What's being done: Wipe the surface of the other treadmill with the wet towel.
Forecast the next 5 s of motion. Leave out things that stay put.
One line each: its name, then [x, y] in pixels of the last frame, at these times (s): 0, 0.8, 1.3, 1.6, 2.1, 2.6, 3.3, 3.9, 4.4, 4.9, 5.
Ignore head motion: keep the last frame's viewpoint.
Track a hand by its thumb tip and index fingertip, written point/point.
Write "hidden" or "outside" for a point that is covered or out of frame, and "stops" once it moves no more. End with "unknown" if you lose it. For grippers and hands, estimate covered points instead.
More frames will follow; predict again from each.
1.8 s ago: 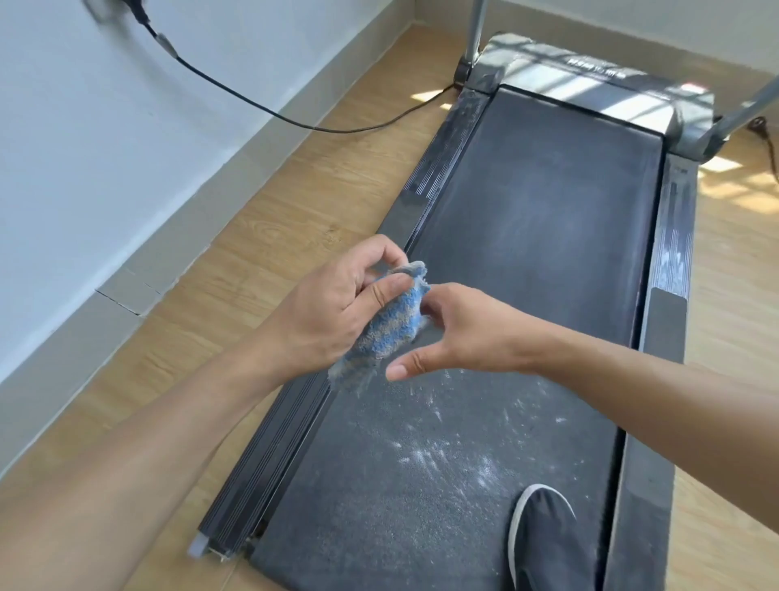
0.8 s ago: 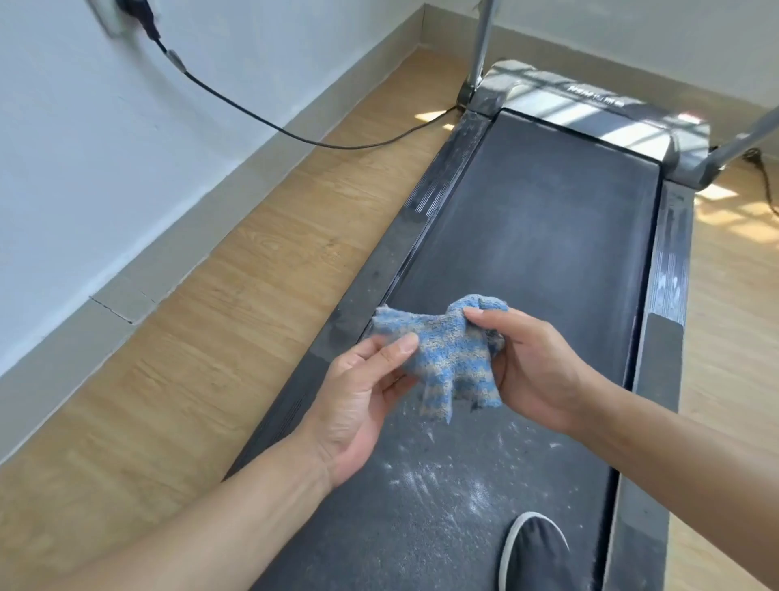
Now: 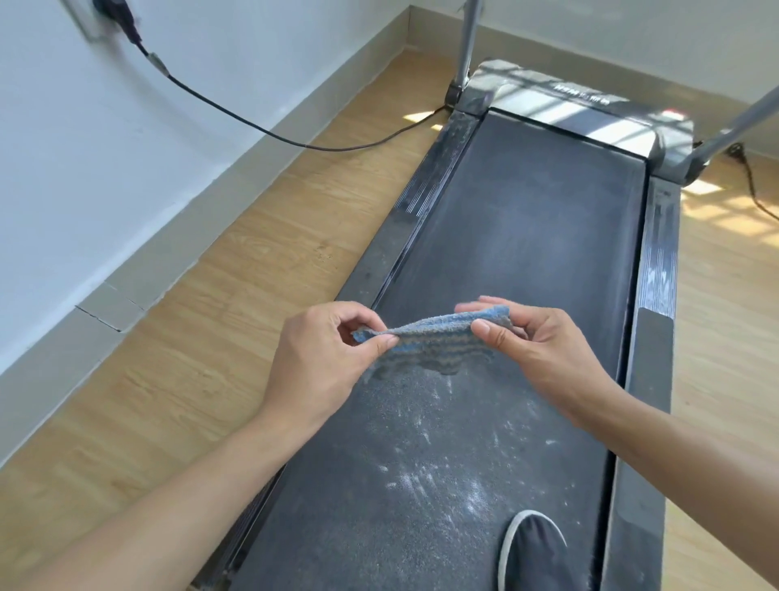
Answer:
blue and grey striped towel: [433, 340] [427, 358] [417, 385] [441, 393] [387, 339] [392, 348] [396, 311] [373, 350] [360, 379] [380, 323] [353, 377]
left hand: [396, 339]/[386, 336] [396, 356]/[401, 327] [415, 359]/[418, 345] [344, 371]/[329, 345] [339, 419]/[312, 369] [337, 417]/[311, 371] [340, 414]/[312, 371] stops
right hand: [476, 324]/[463, 319] [449, 321]/[456, 290] [408, 359]/[417, 356] [429, 380]/[447, 372] [388, 357]/[402, 339] [390, 365]/[407, 350] [402, 313]/[404, 307] [389, 356]/[380, 344] [350, 420]/[343, 403] [375, 345]/[366, 336] [349, 412]/[338, 399]

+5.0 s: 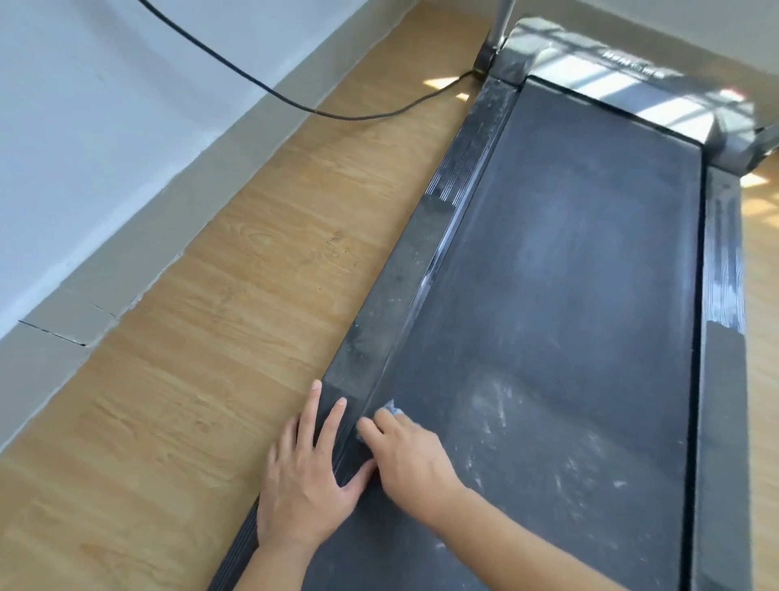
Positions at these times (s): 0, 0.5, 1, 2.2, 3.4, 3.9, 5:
blue and grey striped towel: [389, 409] [417, 350] [474, 334] [524, 308] [441, 443] [471, 396] [531, 429]
left hand: [374, 456]/[337, 399] [365, 454]/[337, 400] [355, 453]/[338, 403] [355, 453]/[339, 402] [353, 457]/[339, 406] [354, 454]/[340, 403] [430, 589]/[415, 524]
right hand: [386, 454]/[374, 439] [437, 367]/[429, 357] [485, 341]/[485, 338] [528, 307]/[538, 308] [450, 443]/[459, 453] [483, 402]/[487, 405] [543, 438]/[547, 433]

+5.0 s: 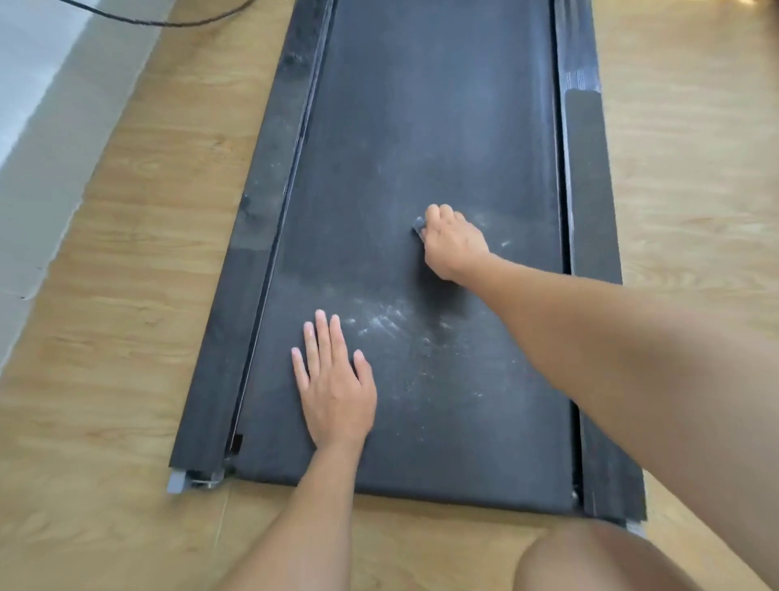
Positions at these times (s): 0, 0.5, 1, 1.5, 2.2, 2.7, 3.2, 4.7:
blue and grey striped towel: [420, 228] [463, 303] [467, 257] [472, 187] [486, 234] [515, 188] [518, 306] [382, 187]
left hand: [356, 355]/[333, 318] [359, 352]/[330, 318] [358, 355]/[329, 322] [359, 354]/[329, 321] [360, 356]/[330, 321] [360, 355]/[330, 321] [364, 356]/[334, 322] [229, 294]/[227, 311]
right hand: [430, 230]/[435, 227] [473, 316]/[478, 324] [473, 265]/[480, 268] [477, 193]/[487, 189] [489, 237]/[498, 240] [506, 191]/[532, 195] [532, 307]/[525, 315] [399, 163]/[380, 165]

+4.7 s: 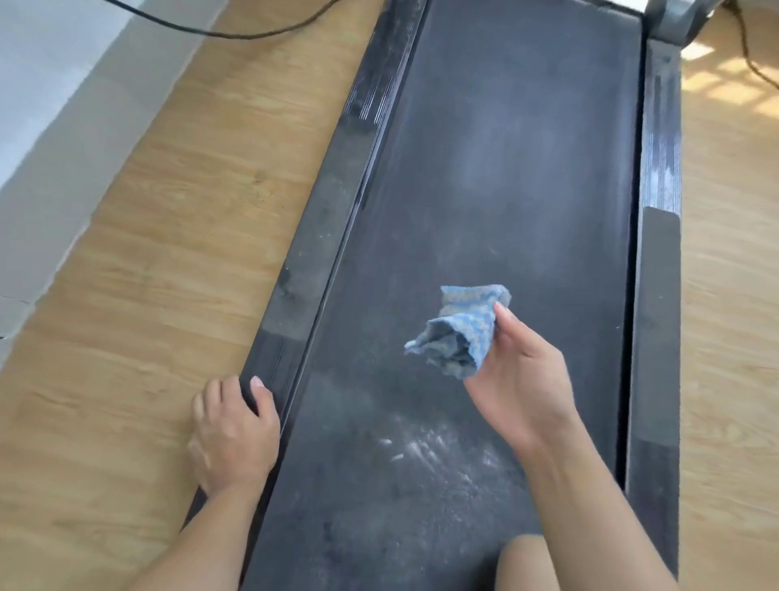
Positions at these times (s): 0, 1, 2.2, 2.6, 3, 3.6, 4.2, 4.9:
blue and grey striped towel: [460, 329] [330, 276] [440, 272] [561, 288] [349, 222] [539, 320] [367, 312] [396, 319]
right hand: [486, 310]/[460, 300] [349, 264]/[343, 255] [453, 283]/[455, 267] [572, 282]/[578, 276] [367, 241]/[363, 222] [540, 329]/[550, 318] [384, 320]/[383, 308] [409, 336]/[407, 321]

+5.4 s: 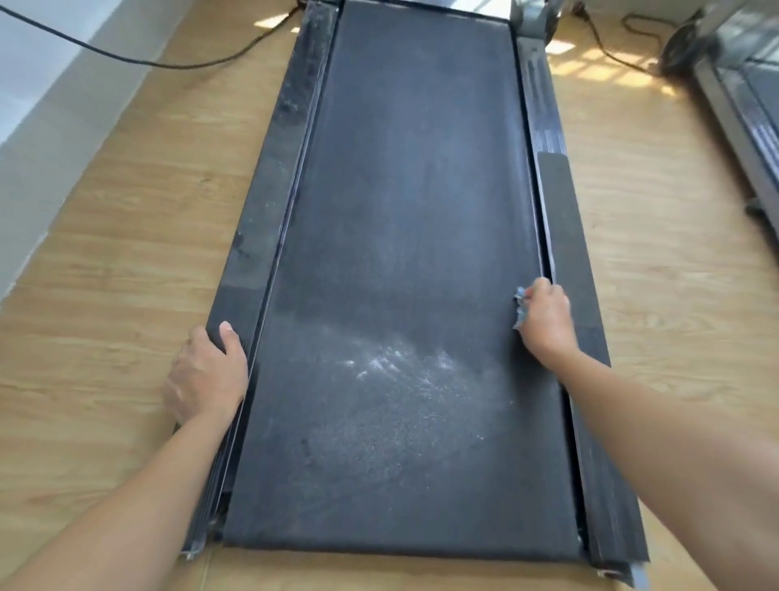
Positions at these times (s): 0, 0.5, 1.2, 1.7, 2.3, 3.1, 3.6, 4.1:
blue and grey striped towel: [520, 308] [321, 292] [483, 329] [303, 324] [388, 327] [531, 379] [595, 496] [544, 478]
left hand: [220, 322]/[209, 347] [219, 324]/[209, 345] [221, 323]/[211, 348] [215, 325]/[205, 350] [217, 324]/[213, 344] [213, 345]/[201, 327] [538, 445]/[541, 416] [524, 449]/[521, 437]
right hand: [524, 315]/[530, 299] [286, 292]/[280, 277] [498, 328]/[497, 322] [317, 327]/[318, 314] [398, 329]/[397, 319] [536, 379]/[544, 367] [628, 471]/[615, 436] [537, 454]/[533, 426]

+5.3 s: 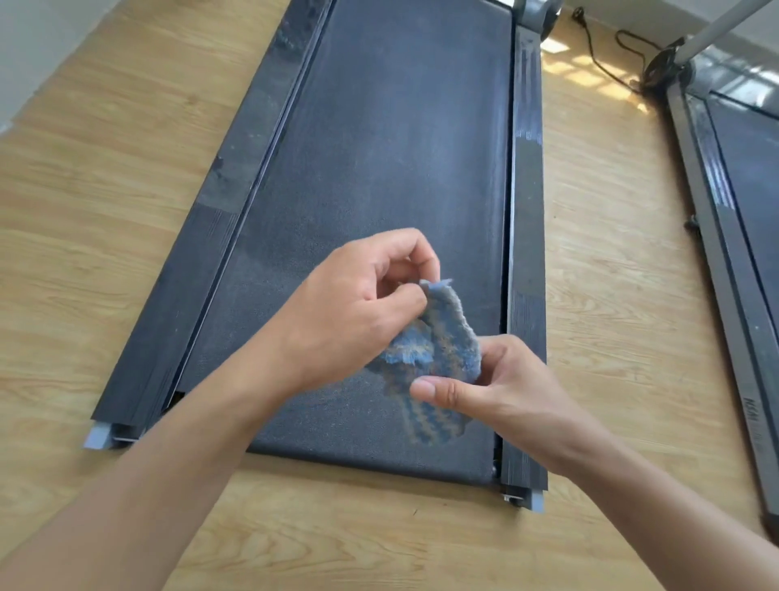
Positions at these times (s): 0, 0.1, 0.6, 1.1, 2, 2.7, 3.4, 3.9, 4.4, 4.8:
blue and grey striped towel: [431, 356] [421, 350] [430, 378] [417, 375] [267, 269] [250, 279] [249, 219] [275, 246] [294, 277] [294, 294]
left hand: [407, 293]/[425, 296] [383, 294]/[421, 285] [437, 366]/[446, 335] [405, 363]/[426, 356] [204, 299]/[180, 261] [172, 299]/[176, 260] [171, 304]/[174, 262] stops
right hand: [419, 384]/[418, 382] [424, 379]/[418, 386] [439, 351]/[409, 369] [428, 377]/[443, 344] [258, 294]/[279, 272] [253, 274]/[257, 267] [259, 228]/[259, 215] [275, 239]/[285, 236] [289, 277]/[302, 271] [284, 270]/[313, 292]

